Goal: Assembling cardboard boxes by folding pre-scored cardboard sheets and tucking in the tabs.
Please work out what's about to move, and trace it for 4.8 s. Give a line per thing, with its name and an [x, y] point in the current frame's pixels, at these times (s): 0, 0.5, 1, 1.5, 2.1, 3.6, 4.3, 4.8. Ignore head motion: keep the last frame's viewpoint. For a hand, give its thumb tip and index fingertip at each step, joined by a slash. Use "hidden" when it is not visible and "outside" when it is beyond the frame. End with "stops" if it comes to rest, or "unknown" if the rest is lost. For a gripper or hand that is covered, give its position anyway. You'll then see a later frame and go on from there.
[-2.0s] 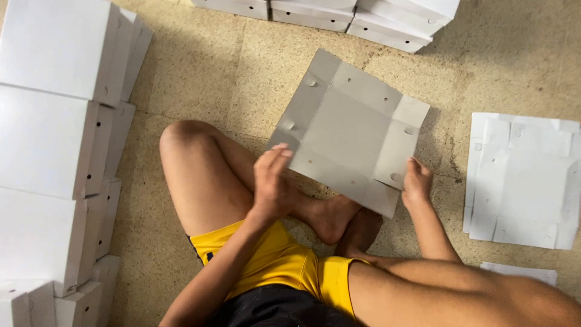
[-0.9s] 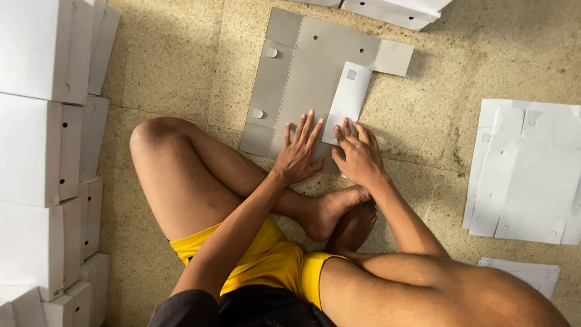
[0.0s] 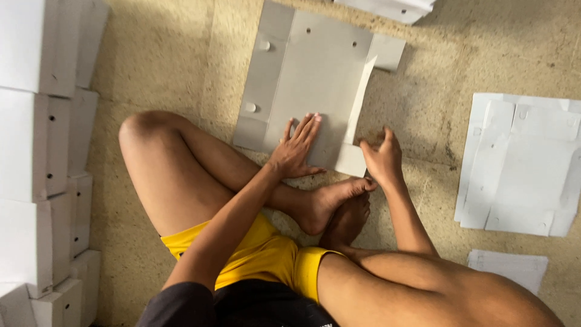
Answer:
gray and white cardboard box blank: [316, 88] [313, 89] [311, 87] [315, 86] [302, 81] [323, 96] [321, 95] [316, 94]
left hand: [322, 172]/[321, 120] [319, 158]/[322, 122] [315, 151]/[315, 134] [304, 134]/[310, 114] [300, 132]/[307, 110] [281, 124]/[283, 97] [288, 81]/[296, 56] [282, 71]/[291, 27]
right hand: [363, 143]/[387, 130] [324, 180]/[327, 170] [383, 126]/[372, 141] [397, 58]/[410, 46] [325, 74]/[350, 48] [359, 143]/[355, 138] [360, 143]/[354, 139] [357, 143]/[352, 142]

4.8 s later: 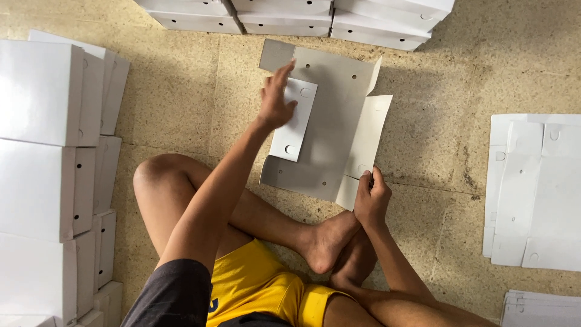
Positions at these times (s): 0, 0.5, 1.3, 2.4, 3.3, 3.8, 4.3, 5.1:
left hand: [289, 103]/[295, 62] [302, 105]/[295, 72] [253, 97]/[248, 57] [323, 143]/[344, 118] [309, 206]/[317, 171] [328, 204]/[330, 171] [340, 177]/[339, 171] [265, 153]/[223, 144]
right hand: [366, 175]/[361, 173] [369, 172]/[361, 176] [367, 167]/[368, 154] [364, 138]/[366, 112] [340, 171]/[353, 162] [362, 168]/[364, 160] [362, 172]/[361, 170] [349, 166]/[379, 158]

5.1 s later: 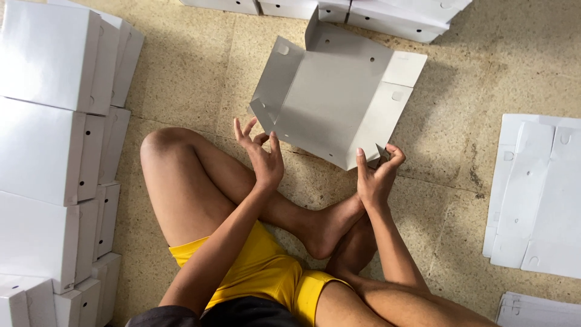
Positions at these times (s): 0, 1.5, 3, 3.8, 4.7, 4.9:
gray and white cardboard box blank: [330, 100] [330, 96] [313, 114] [312, 110] stops
left hand: [273, 134]/[232, 121] [293, 139]/[252, 121] [326, 179]/[330, 166] [324, 175]/[329, 163] [322, 169]/[330, 165] [324, 170]/[332, 164]
right hand: [355, 153]/[387, 147] [359, 155]/[401, 136] [333, 172]/[332, 174] [337, 169]/[345, 157] [328, 172]/[340, 156] [329, 170]/[342, 154]

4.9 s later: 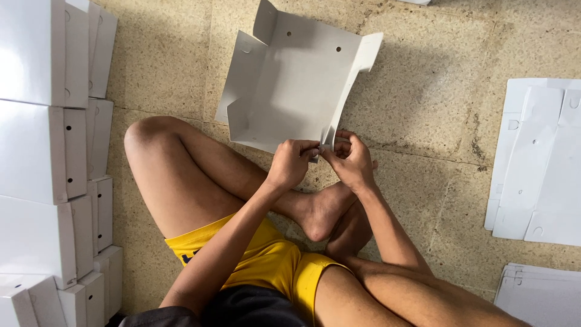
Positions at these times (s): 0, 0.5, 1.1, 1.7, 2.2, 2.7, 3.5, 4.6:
gray and white cardboard box blank: [298, 88] [295, 87] [293, 91] [291, 91] [286, 90] [304, 103] [295, 106] [294, 104]
left hand: [315, 152]/[324, 146] [316, 150]/[323, 145] [319, 151]/[322, 151] [315, 150]/[322, 142] [323, 151]/[315, 141] [278, 183]/[296, 168] [292, 163]/[299, 154] [342, 156]/[344, 121]
right hand: [321, 152]/[335, 134] [321, 152]/[327, 138] [320, 153]/[334, 132] [325, 159]/[331, 137] [328, 153]/[318, 153] [374, 136]/[394, 107] [339, 159]/[348, 126] [357, 137]/[354, 122]

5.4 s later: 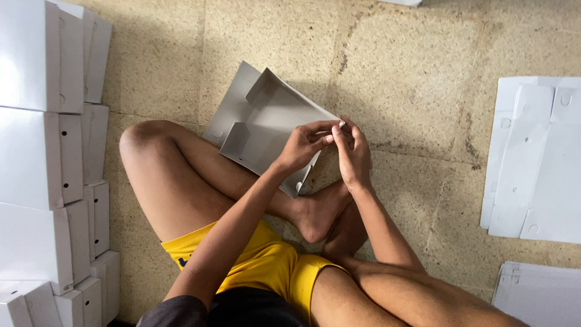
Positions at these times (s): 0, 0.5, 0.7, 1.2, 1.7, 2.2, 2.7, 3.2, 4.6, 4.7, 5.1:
gray and white cardboard box blank: [272, 127] [271, 127] [271, 127] [271, 128] [271, 126] [270, 127] [270, 126] [281, 120] [293, 90] [290, 86] [282, 92]
left hand: [333, 138]/[337, 122] [329, 137]/[330, 118] [332, 140]/[331, 120] [327, 134]/[335, 129] [323, 130]/[332, 129] [327, 133]/[332, 129] [330, 135]/[334, 121] [325, 154]/[336, 149] [297, 156]/[311, 153] [287, 156]/[300, 151] [286, 153]/[239, 131]
right hand: [334, 129]/[342, 119] [318, 147]/[341, 117] [320, 148]/[341, 117] [333, 137]/[347, 120] [338, 133]/[347, 120] [337, 135]/[354, 120] [337, 136]/[341, 132] [352, 144]/[352, 129] [357, 137]/[348, 134] [366, 121]/[371, 97] [333, 113]/[343, 66]

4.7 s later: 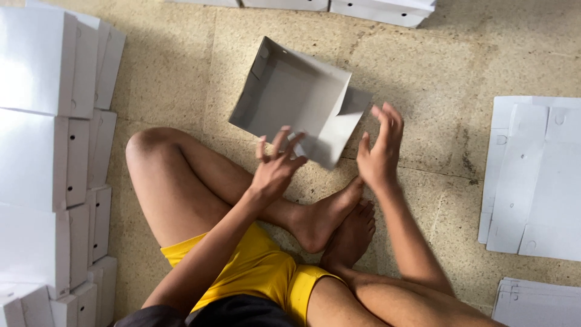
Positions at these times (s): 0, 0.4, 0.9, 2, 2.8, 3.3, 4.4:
gray and white cardboard box blank: [295, 98] [287, 103] [296, 113] [306, 94] [273, 114] [274, 116] [270, 122]
left hand: [290, 164]/[303, 160] [289, 162]/[244, 139] [267, 150]/[259, 132] [295, 161]/[283, 127] [311, 171]/[310, 148] [311, 168]/[311, 156] [308, 161]/[310, 149]
right hand: [367, 133]/[372, 110] [336, 125]/[346, 80] [339, 125]/[346, 127] [338, 140]/[369, 115] [317, 163]/[319, 162] [316, 161]/[320, 149] [319, 164]/[313, 158]

